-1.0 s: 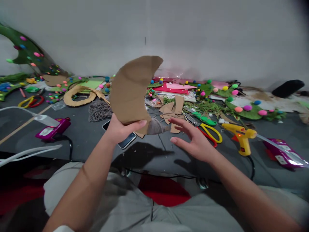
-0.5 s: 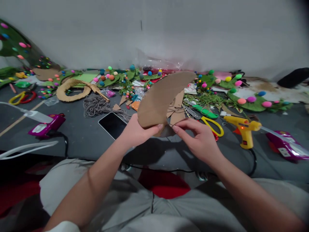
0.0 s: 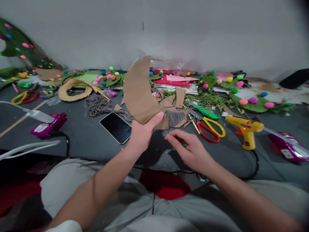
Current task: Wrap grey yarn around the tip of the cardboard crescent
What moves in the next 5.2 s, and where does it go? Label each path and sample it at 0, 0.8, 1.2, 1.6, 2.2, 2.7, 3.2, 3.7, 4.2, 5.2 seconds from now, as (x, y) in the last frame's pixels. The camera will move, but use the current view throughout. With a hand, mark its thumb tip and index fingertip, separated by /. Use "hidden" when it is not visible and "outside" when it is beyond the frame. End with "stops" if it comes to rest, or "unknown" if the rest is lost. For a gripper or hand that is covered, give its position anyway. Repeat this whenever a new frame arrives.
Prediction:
brown cardboard crescent: (141, 102) (164, 111) (142, 102) (142, 103) (170, 122) (163, 112) (143, 101) (143, 103) (147, 105) (161, 110)
grey yarn strand: (168, 129) (188, 119) (168, 129) (169, 131) (182, 139) (177, 130) (170, 132) (168, 132) (170, 134) (172, 133)
left hand: (162, 114)/(157, 104) (176, 128)/(172, 120) (162, 114)/(158, 106) (157, 110)/(158, 108) (177, 138)/(176, 130) (172, 128)/(169, 123) (159, 114)/(157, 109) (160, 113)/(160, 111) (160, 114)/(161, 113) (170, 124)/(167, 122)
right hand: (169, 138)/(167, 142) (193, 117)/(185, 114) (170, 140)/(165, 142) (173, 136)/(166, 137) (180, 139)/(179, 143) (177, 133)/(179, 139) (171, 137)/(170, 143) (167, 137)/(164, 142) (173, 138)/(172, 141) (172, 132)/(173, 138)

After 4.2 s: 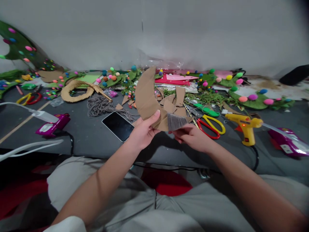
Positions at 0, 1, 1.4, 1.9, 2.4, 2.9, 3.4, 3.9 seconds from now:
brown cardboard crescent: (147, 103) (162, 108) (162, 118) (172, 161) (171, 165) (153, 121) (154, 124) (154, 124)
grey yarn strand: (170, 131) (173, 130) (171, 129) (168, 134) (168, 132) (168, 140) (166, 142) (175, 142)
left hand: (161, 112)/(161, 111) (170, 121)/(168, 119) (168, 128)/(169, 122) (157, 148)/(170, 139) (156, 149)/(168, 135) (163, 131)/(156, 121) (160, 138)/(165, 133) (170, 142)/(173, 135)
right hand: (174, 135)/(173, 138) (172, 129)/(174, 135) (172, 132)/(175, 140) (177, 142)/(170, 141) (178, 143)/(169, 139) (173, 145)/(167, 144) (171, 145)/(165, 145) (177, 145)/(171, 142)

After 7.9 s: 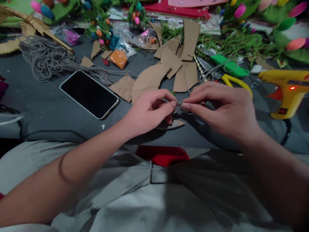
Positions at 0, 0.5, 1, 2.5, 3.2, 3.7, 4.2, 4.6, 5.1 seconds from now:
grey yarn strand: (179, 105) (176, 105) (178, 102) (174, 103) (172, 102) (171, 105) (175, 105) (174, 109) (176, 109)
left hand: (178, 105)/(178, 108) (173, 94)/(169, 100) (173, 96)/(170, 100) (171, 98)/(169, 100) (170, 97)/(167, 98) (171, 99)/(170, 101) (176, 107)/(175, 103) (175, 104)/(173, 108) (177, 102)/(173, 106)
right hand: (185, 107)/(185, 107) (185, 111)/(185, 107) (186, 101)/(192, 99) (182, 107)/(180, 109) (181, 105)/(178, 102) (175, 109)/(175, 110) (179, 107)/(179, 107) (179, 108)/(177, 110) (180, 108)/(178, 110)

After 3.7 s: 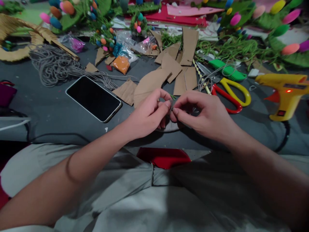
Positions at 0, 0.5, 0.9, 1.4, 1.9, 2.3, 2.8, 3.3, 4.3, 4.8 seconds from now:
grey yarn strand: (171, 108) (176, 109) (175, 112) stops
left hand: (171, 103)/(171, 104) (177, 110)/(176, 106) (176, 108)/(174, 111) (178, 105)/(174, 109) (178, 106)/(174, 110) (176, 106)/(174, 109) (176, 111)/(175, 111) (174, 110)/(173, 110) stops
right hand: (176, 112)/(176, 113) (179, 110)/(180, 110) (179, 111)/(178, 113) (181, 111)/(179, 113) (178, 111)/(177, 115) (180, 111)/(177, 113) (178, 113)/(176, 113) (179, 114)/(177, 114) (179, 112)/(178, 115) (182, 111)/(179, 110)

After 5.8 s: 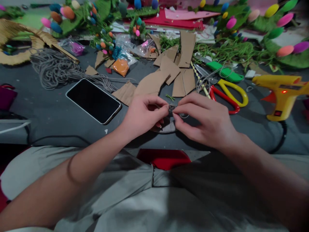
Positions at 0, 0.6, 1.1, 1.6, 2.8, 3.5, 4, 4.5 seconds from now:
right hand: (178, 114)/(174, 116) (176, 110)/(173, 114) (176, 111)/(175, 113) (178, 111)/(177, 114) (174, 111)/(175, 113) (178, 109)/(177, 112) (177, 108)/(175, 113) (173, 110)/(175, 111)

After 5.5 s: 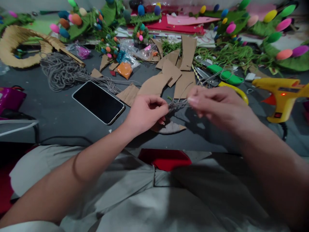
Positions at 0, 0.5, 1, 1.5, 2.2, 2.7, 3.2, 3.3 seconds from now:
grey yarn strand: (177, 105) (178, 106) (174, 110) (175, 110) (172, 109) stops
right hand: (188, 102)/(202, 117) (230, 69)/(216, 89) unknown

